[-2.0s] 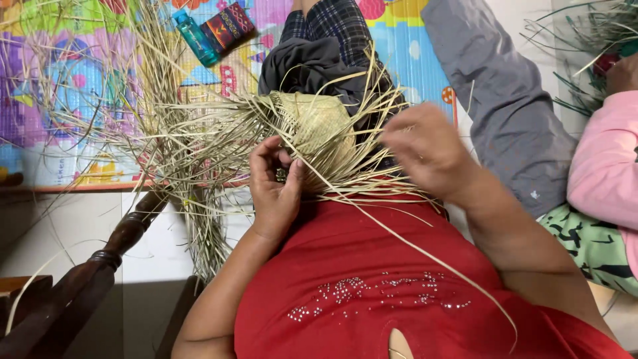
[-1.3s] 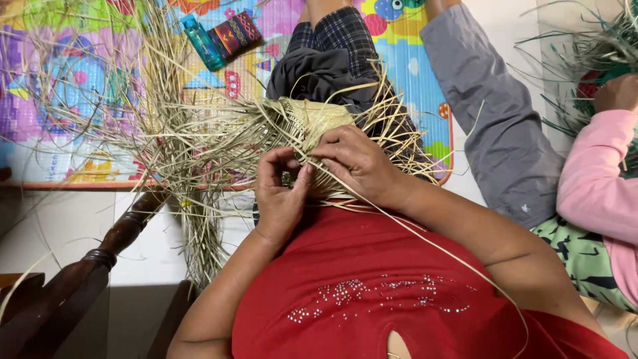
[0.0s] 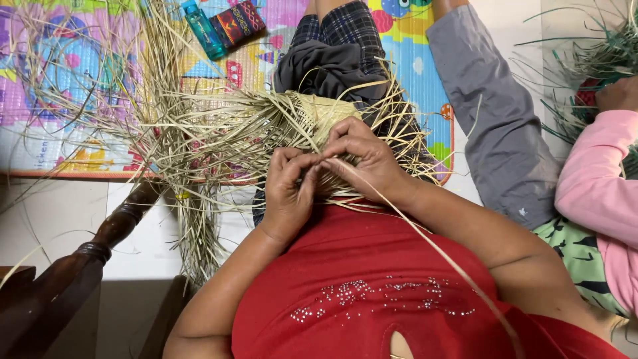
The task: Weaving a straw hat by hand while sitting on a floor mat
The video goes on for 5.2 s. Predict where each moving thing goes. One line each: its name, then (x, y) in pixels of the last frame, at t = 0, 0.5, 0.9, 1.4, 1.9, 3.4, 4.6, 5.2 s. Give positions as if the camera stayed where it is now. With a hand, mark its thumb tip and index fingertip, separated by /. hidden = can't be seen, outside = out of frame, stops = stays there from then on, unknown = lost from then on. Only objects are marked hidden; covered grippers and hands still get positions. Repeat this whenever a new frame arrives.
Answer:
left hand: (317, 166)/(320, 160) (317, 161)/(318, 159) (321, 166)/(324, 158) (317, 163)/(320, 155) (310, 160)/(315, 156) (312, 155)/(306, 143) (313, 161)/(320, 154) (305, 152)/(305, 154)
right hand: (323, 164)/(321, 158) (324, 169)/(326, 165) (328, 172)/(329, 167) (376, 175)/(377, 176) (323, 159)/(324, 152) (392, 262)/(395, 267) (335, 172)/(320, 161) (338, 134)/(339, 136)

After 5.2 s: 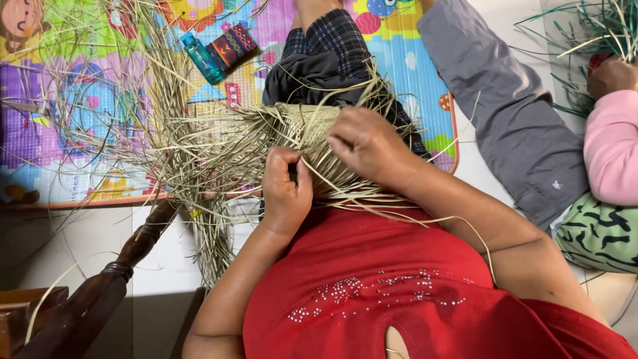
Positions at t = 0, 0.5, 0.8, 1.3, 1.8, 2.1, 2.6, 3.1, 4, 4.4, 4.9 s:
left hand: (301, 157)/(301, 159) (306, 157)/(298, 146) (303, 156)/(305, 153) (311, 156)/(310, 154) (310, 157)/(312, 156) (313, 154)/(308, 150) (316, 164)/(311, 152) (310, 162)/(312, 155) (311, 160)/(312, 159) stops
right hand: (333, 137)/(333, 139) (457, 82)/(454, 64) (319, 147)/(311, 140) (332, 187)/(332, 190) (333, 195)/(326, 202) (333, 198)/(322, 205) (331, 199)/(313, 202) (336, 159)/(325, 159) (321, 162)/(311, 154) (316, 176)/(313, 169) (311, 158)/(300, 158)

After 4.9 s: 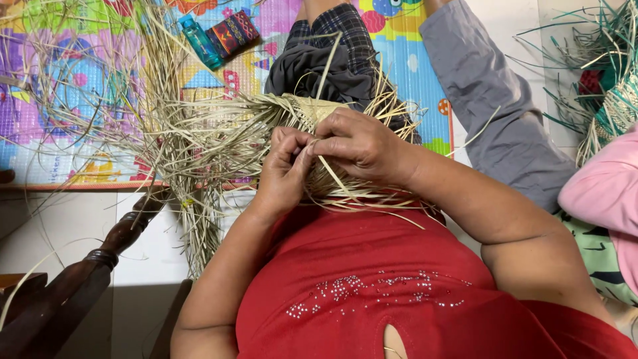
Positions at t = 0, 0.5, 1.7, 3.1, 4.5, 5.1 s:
left hand: (316, 148)/(318, 149) (315, 152)/(312, 150) (311, 147)/(309, 143) (316, 152)/(314, 146) (302, 140)/(294, 143) (307, 141)/(303, 143)
right hand: (318, 150)/(307, 150) (320, 145)/(313, 143) (325, 142)/(313, 133) (325, 154)/(313, 147) (382, 97)/(369, 97) (310, 130)/(313, 127)

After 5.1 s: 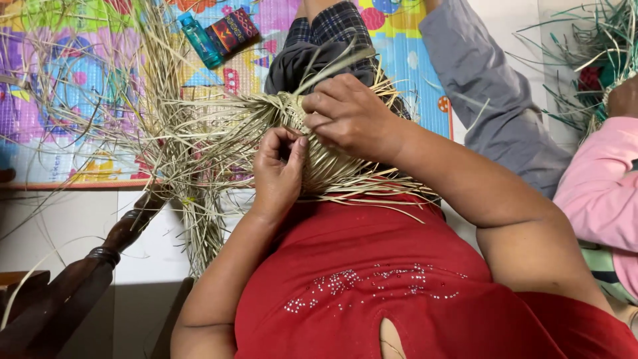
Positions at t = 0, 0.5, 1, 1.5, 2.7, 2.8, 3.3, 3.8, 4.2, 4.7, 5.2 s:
left hand: (305, 138)/(301, 141) (305, 142)/(303, 142) (307, 140)/(304, 142) (306, 143)/(303, 143) (314, 143)/(312, 138) (315, 142)/(313, 137) (305, 136)/(304, 138) (307, 138)/(300, 128) (307, 137)/(304, 129) (307, 141)/(306, 139) (309, 141)/(309, 139)
right hand: (307, 127)/(311, 124) (332, 111)/(339, 107) (336, 137)/(336, 136) (451, 69)/(448, 68) (316, 146)/(316, 135) (317, 143)/(313, 133) (328, 121)/(337, 120) (317, 127)/(317, 119) (339, 147)/(349, 143) outside (321, 145)/(317, 134)

